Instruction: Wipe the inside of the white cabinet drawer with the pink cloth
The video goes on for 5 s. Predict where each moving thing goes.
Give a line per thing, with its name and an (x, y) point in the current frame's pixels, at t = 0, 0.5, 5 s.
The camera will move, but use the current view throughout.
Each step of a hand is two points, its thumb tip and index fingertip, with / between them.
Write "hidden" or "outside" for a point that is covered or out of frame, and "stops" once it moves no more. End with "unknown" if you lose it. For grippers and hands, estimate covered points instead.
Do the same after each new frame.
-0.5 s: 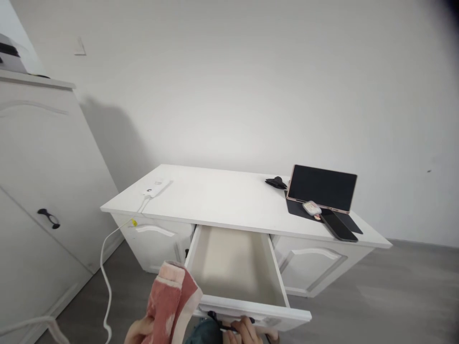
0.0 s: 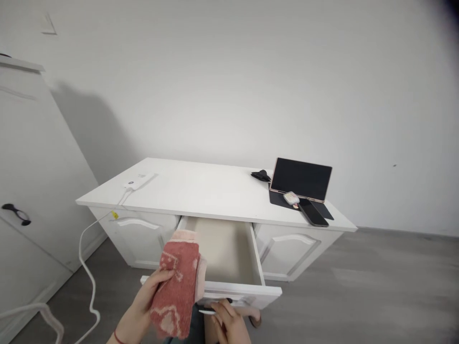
right hand: (215, 318)/(208, 305) (255, 298)/(249, 290) (242, 288)/(242, 279)

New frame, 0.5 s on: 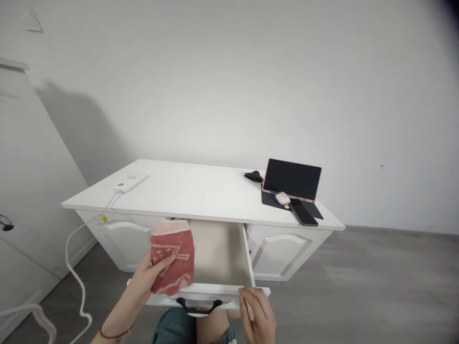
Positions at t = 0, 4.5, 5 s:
right hand: (244, 302)/(238, 294) (231, 292)/(232, 283) (231, 294)/(233, 286)

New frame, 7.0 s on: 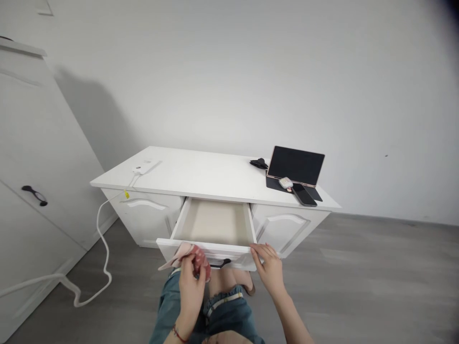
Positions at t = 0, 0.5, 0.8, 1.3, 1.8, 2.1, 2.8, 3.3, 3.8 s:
pink patterned cloth: (191, 259) (245, 262) (239, 270) (191, 271) (181, 262) (222, 266) (188, 250) (151, 266) (178, 281)
white drawer with black handle: (212, 254) (212, 255) (211, 254) (212, 254) (212, 255) (211, 252) (213, 254) (211, 254) (213, 232)
left hand: (201, 264)/(198, 256) (250, 275)/(257, 265) (240, 281)/(246, 276) (192, 277)/(196, 270) (184, 266)/(178, 259) (217, 270)/(226, 268) (193, 257)/(188, 250) (152, 261)/(150, 261) (179, 274)/(178, 276)
right hand: (253, 251)/(249, 247) (258, 247)/(250, 248) (256, 248)/(250, 247) (255, 247)/(250, 250) (255, 247)/(251, 252) (254, 246)/(251, 252) (252, 248)/(250, 249) (247, 253)/(250, 249) (243, 230)/(248, 222)

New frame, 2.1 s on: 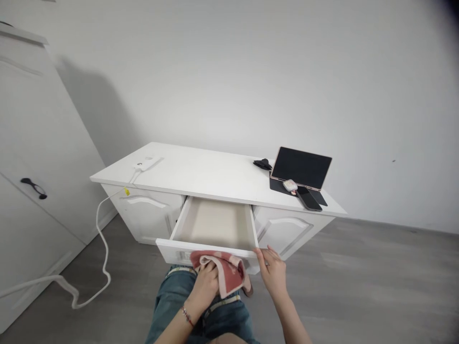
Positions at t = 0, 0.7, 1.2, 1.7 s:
pink patterned cloth: (222, 269) (188, 250) (149, 266) (177, 282)
white drawer with black handle: (212, 254) (213, 256) (212, 257) (214, 233)
left hand: (217, 273)/(227, 271) (193, 258)/(188, 250) (150, 261)/(149, 260) (178, 275)/(176, 277)
right hand: (257, 251)/(253, 256) (254, 253)/(252, 253) (249, 257)/(252, 252) (245, 233)/(250, 224)

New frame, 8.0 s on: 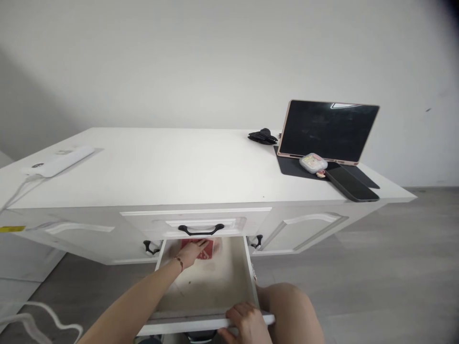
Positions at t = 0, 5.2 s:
pink patterned cloth: (201, 249) (173, 304)
white drawer with black handle and stained interior: (204, 326) (201, 294)
left hand: (193, 256)/(210, 242) (184, 298)/(179, 297)
right hand: (219, 333)/(229, 323) (238, 268)/(247, 281)

